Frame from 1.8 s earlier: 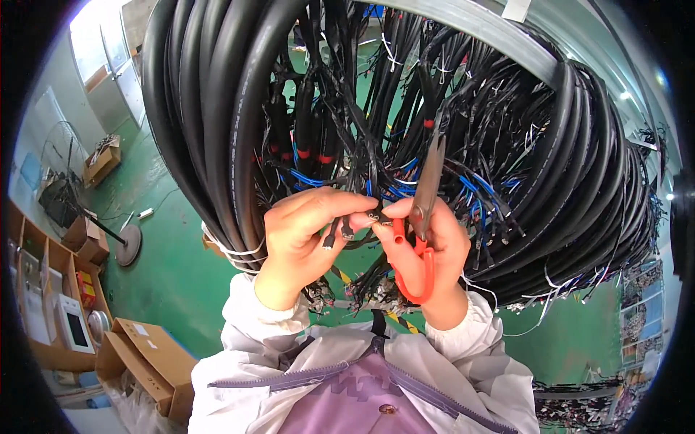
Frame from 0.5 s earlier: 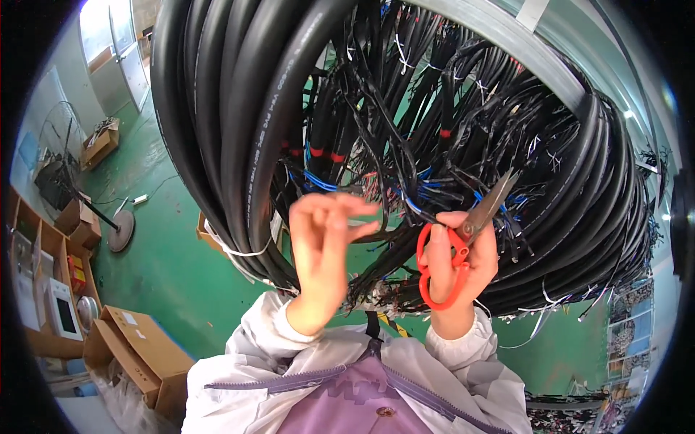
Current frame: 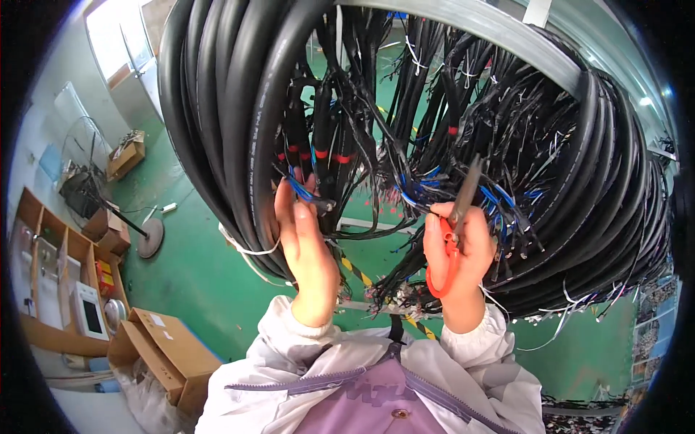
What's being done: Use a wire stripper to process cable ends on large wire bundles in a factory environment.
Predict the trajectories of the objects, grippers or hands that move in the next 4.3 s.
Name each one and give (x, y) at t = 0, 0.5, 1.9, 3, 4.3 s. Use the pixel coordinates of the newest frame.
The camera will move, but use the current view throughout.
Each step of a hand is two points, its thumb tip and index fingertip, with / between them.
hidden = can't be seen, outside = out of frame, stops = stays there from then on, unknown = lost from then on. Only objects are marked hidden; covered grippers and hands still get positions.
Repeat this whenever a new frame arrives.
red-handled scissors: (451, 228) (446, 218) (400, 283) (384, 270) (364, 244)
black cable branch with blue wire ends: (304, 192) (323, 194) (332, 205) (340, 205) (328, 201)
left hand: (296, 206)/(289, 178) (300, 164)/(312, 158) (315, 171)/(333, 169) (323, 169)/(345, 169) (292, 180)/(326, 185)
right hand: (424, 219)/(438, 209) (418, 207)/(431, 198) (367, 281)/(371, 246) (349, 262)/(358, 232) (346, 231)/(357, 223)

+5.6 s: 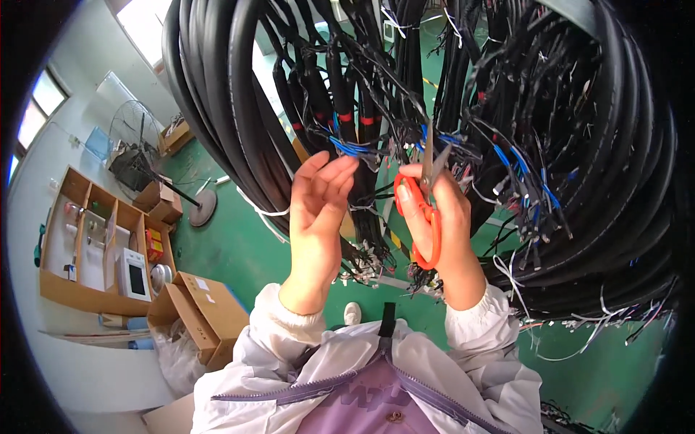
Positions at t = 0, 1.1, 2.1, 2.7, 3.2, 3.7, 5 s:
red-handled scissors: (425, 201) (369, 318) (212, 178) (262, 123) (268, 110) (262, 112) (251, 118)
black cable branch with metal terminals: hidden hidden (368, 131) (344, 99) (322, 96) (319, 100) (315, 107)
left hand: (343, 194)/(327, 153) (378, 77)/(411, 83) (359, 110)/(350, 135) (335, 80)/(329, 100) (316, 80)/(307, 96) (316, 84)/(304, 99) (316, 87)/(297, 107)
right hand: (405, 188)/(408, 173) (383, 301)/(423, 287) (218, 167)/(238, 187) (280, 121)/(284, 112) (278, 105)/(286, 107) (270, 107)/(280, 110) (262, 117)/(265, 111)

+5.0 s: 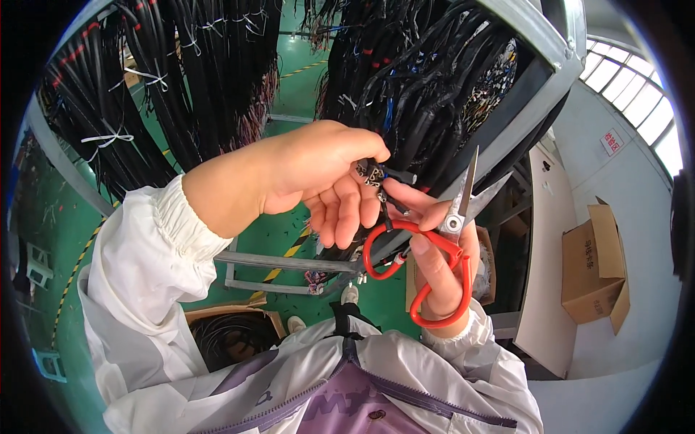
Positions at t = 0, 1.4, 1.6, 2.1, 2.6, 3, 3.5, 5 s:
red-handled scissors: (443, 237) hidden (439, 242) (467, 270) (482, 274) (509, 279) (517, 287) (314, 254)
black cable bundle with white tie and red bands: (382, 183) (382, 183) (382, 183) (382, 183) (382, 183) (341, 174) (291, 164) (305, 181)
black cable branch with metal terminals: (376, 176) (365, 176) (364, 179) (345, 164) (304, 138) hidden hidden hidden
left hand: (379, 150)/(363, 216) (369, 152)/(355, 206) (368, 152)/(354, 207) (356, 134)/(342, 188) (307, 201)/(314, 186) (337, 227)/(329, 206) (299, 195)/(271, 178) (274, 202)/(291, 180)

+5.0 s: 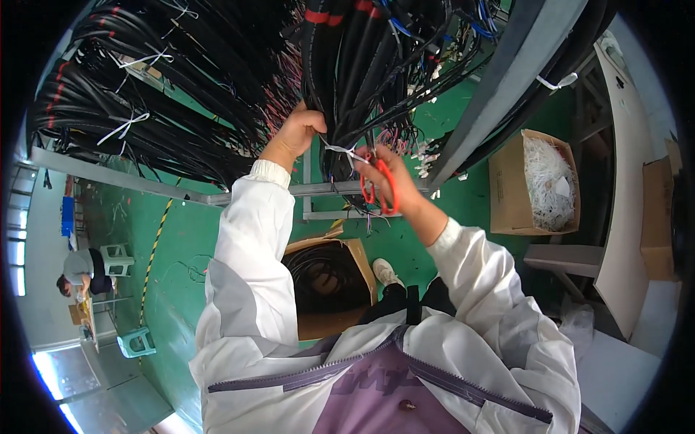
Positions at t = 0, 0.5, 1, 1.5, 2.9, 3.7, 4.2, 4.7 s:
red-handled scissors: (378, 174) (395, 166) (393, 159) (376, 156) (435, 175) (435, 169) (447, 174) (438, 172)
black cable bundle with white tie and red bands: (345, 92) (359, 96) (363, 93) (341, 93) (439, 111) (417, 105) (456, 110) (430, 109)
left hand: (321, 123)/(336, 96) (336, 126)/(352, 104) (358, 175)/(355, 164) (342, 149)/(320, 147) (387, 149)/(396, 146) (332, 165)/(354, 159) (366, 151)/(365, 139) (370, 162)/(368, 157)
right hand: (356, 165)/(359, 157) (376, 162)/(381, 156) (373, 151)/(380, 146) (352, 150)/(358, 147) (413, 162)/(408, 162) (420, 151)/(410, 142) (425, 153)/(415, 153) (424, 154)/(413, 143)

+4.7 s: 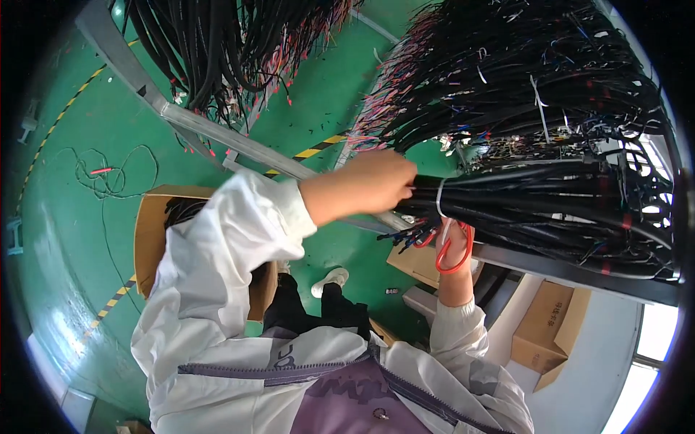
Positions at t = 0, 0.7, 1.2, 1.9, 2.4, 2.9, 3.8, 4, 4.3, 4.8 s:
red-handled scissors: (451, 241) (447, 242) (448, 243) (445, 245) (446, 246) (451, 250) (441, 228) (439, 230) (437, 235) (438, 241)
black cable bundle with white tie and red bands: (497, 204) (493, 205) (497, 207) (495, 209) (492, 207) (502, 210) (496, 191) (491, 194) (487, 196) (482, 196)
left hand: (406, 196)/(401, 186) (409, 212)/(422, 221) (422, 211)/(435, 204) (423, 199)/(430, 198) (403, 178)/(408, 173) (392, 201)/(402, 189) (393, 214)/(384, 235) (396, 222)/(394, 246) (397, 227)/(399, 250) (409, 222)/(409, 244)
right hand: (447, 217)/(445, 201) (443, 215)/(442, 199) (444, 213)/(442, 199) (444, 214)/(442, 200) (443, 216)/(442, 205) (456, 228)/(455, 221) (447, 200)/(439, 197) (444, 200)/(441, 193) (442, 207)/(442, 198) (442, 209)/(438, 201)

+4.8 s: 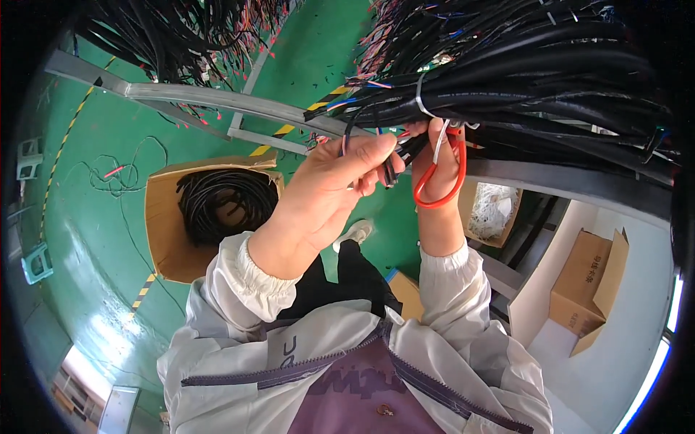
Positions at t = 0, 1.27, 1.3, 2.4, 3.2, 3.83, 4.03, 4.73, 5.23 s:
red-handled scissors: (440, 163) (442, 163) (441, 163) (458, 191) (455, 199) stops
left hand: (379, 130)/(386, 161) (406, 156)/(387, 172) (408, 156)/(383, 175) (386, 168)/(389, 166) (407, 176)/(402, 193) (384, 200)/(385, 219) (374, 211)/(378, 230) (408, 246)/(393, 257) (405, 240)/(387, 261)
right hand: (438, 120)/(432, 112) (445, 121)/(431, 119) (446, 121)/(432, 119) (453, 189)/(429, 152) (445, 200)/(438, 154) (448, 196)/(442, 152) (450, 196)/(442, 149) stops

